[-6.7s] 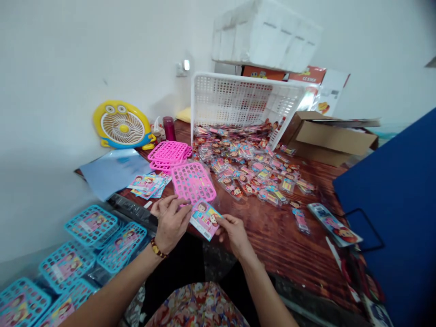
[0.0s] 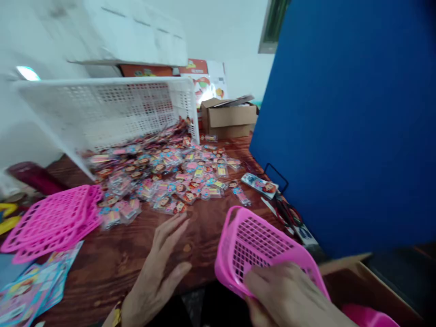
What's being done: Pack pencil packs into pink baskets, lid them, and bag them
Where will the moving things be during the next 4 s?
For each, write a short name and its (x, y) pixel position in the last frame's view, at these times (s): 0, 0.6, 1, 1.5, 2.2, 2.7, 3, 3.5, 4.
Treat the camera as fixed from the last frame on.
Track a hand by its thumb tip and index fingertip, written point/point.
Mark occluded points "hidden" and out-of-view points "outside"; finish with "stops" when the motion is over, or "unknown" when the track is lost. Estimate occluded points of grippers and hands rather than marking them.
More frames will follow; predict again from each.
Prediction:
empty pink basket: hidden (114, 249) (98, 247) stops
large bunch of pencil packs: hidden hidden hidden (207, 248) (207, 248) (207, 248) (207, 248) (207, 248) (196, 257)
left hand: (187, 258)/(190, 224) (68, 292)/(83, 279) (98, 288)/(92, 266) (193, 212)/(198, 202) (182, 215)/(177, 210) (179, 219)/(173, 212) (169, 214)/(161, 206) (166, 215)/(160, 207) (167, 215)/(165, 207)
right hand: (253, 304)/(257, 314) (184, 189)/(185, 185) (200, 221)/(191, 208) (225, 203)/(221, 204) (215, 196)/(213, 193) (205, 215)/(209, 205) (204, 208)/(199, 195) (197, 213)/(193, 209) (187, 249)/(185, 248)

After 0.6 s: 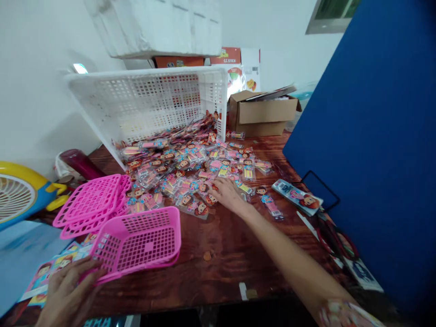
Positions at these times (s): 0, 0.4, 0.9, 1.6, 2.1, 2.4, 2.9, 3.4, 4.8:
empty pink basket: (136, 243) (122, 240) stops
large bunch of pencil packs: hidden hidden (226, 257) (226, 257) (226, 257) (226, 257) (226, 257) (214, 265) (234, 248)
left hand: (95, 281)/(108, 271) (120, 286)/(116, 265) (215, 217)/(221, 207) (203, 218)/(198, 211) (200, 223)/(193, 213) (190, 215)/(183, 205) (188, 217)/(181, 207) (188, 217)/(186, 207) (208, 251)/(211, 251)
right hand: (207, 191)/(209, 186) (222, 228)/(213, 212) (252, 213)/(247, 213) (240, 203)/(238, 198) (228, 223)/(232, 212) (228, 216)/(223, 200) (219, 219)/(215, 214) (207, 259)/(205, 257) (231, 262)/(226, 239)

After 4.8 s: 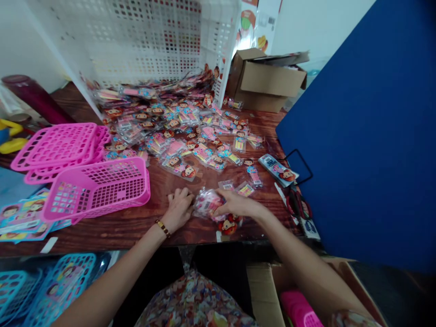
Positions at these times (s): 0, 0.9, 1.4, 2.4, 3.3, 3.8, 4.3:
large bunch of pencil packs: (215, 208) (224, 199) (225, 215) (247, 201) (234, 194) (222, 194) (236, 196)
left hand: (192, 207)/(195, 207) (211, 204)/(220, 203) (210, 193)/(216, 195) (236, 206)/(239, 201) (218, 200)/(223, 199) (206, 169)/(207, 171) (200, 163)/(200, 150)
right hand: (212, 215)/(210, 198) (224, 203)/(230, 193) (231, 221)/(229, 205) (246, 204)/(254, 198) (247, 197)/(244, 192) (228, 190)/(224, 183) (246, 198)/(242, 193)

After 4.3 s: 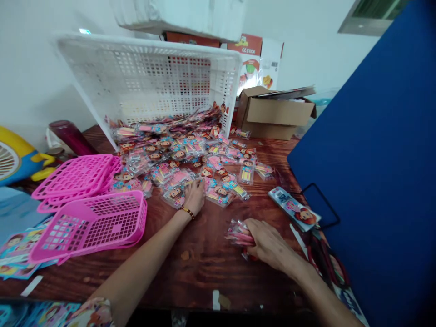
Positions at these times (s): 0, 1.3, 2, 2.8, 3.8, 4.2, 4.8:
large bunch of pencil packs: (244, 235) (207, 260) (212, 259) (203, 255) stops
left hand: (203, 194)/(204, 181) (209, 298)/(188, 233) (213, 273)/(206, 236) (191, 274)/(195, 234) (187, 266)/(194, 237) stops
right hand: (252, 245)/(247, 238) (215, 268)/(208, 240) (225, 270)/(217, 252) (173, 185)/(173, 183) (226, 199)/(227, 199) (237, 198)/(222, 187) (198, 191)/(204, 183)

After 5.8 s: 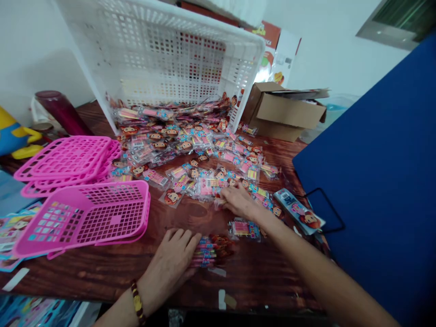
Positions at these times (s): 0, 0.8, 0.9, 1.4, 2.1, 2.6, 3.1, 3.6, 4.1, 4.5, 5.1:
large bunch of pencil packs: (208, 251) (208, 248) (207, 249) (207, 249) (207, 249) (206, 249) (206, 249) (205, 250) (206, 261) (205, 264) (202, 260)
small bunch of pencil packs: (223, 196) (243, 182) (246, 184) (241, 230) (260, 234) (252, 214) (253, 203) (249, 232) (199, 215) (197, 235) (202, 242)
left hand: (193, 263)/(201, 236) (193, 262)/(201, 236) (192, 261)/(200, 236) (189, 255)/(199, 236) (189, 256)/(198, 236) (189, 256)/(199, 235) (190, 256)/(199, 235) (191, 260)/(199, 232) (193, 270)/(200, 246) (193, 275)/(200, 252) (196, 267)/(196, 235)
right hand: (223, 200)/(221, 197) (242, 189)/(246, 184) (244, 195)/(246, 189) (250, 237)/(247, 228) (269, 243)/(259, 224) (253, 225)/(251, 215) (257, 213)/(258, 205) (257, 243)/(257, 228) (204, 228)/(200, 210) (204, 243)/(196, 228) (201, 269)/(193, 235)

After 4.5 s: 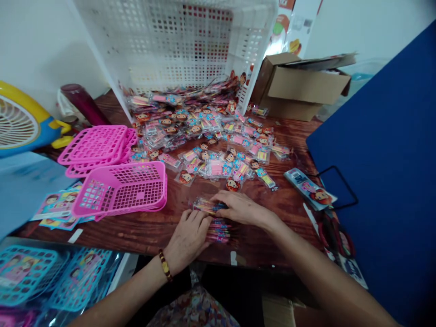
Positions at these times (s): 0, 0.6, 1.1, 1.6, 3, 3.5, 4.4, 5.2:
large bunch of pencil packs: (218, 231) (216, 226) (221, 223) stops
cartoon pencil pack: hidden hidden hidden (245, 191) (224, 203) (224, 203) (224, 203) hidden
small bunch of pencil packs: hidden hidden hidden hidden (222, 175) (222, 176) (245, 147) (219, 172)
left hand: (208, 239)/(213, 221) (211, 233)/(209, 207) (209, 239)/(215, 207) stops
right hand: (216, 213)/(209, 202) (215, 232)/(207, 207) (233, 174)/(235, 170) (243, 182)/(253, 178) (234, 196)/(233, 190) (231, 173)/(226, 172) (243, 151)/(243, 146) (221, 179)/(220, 168)

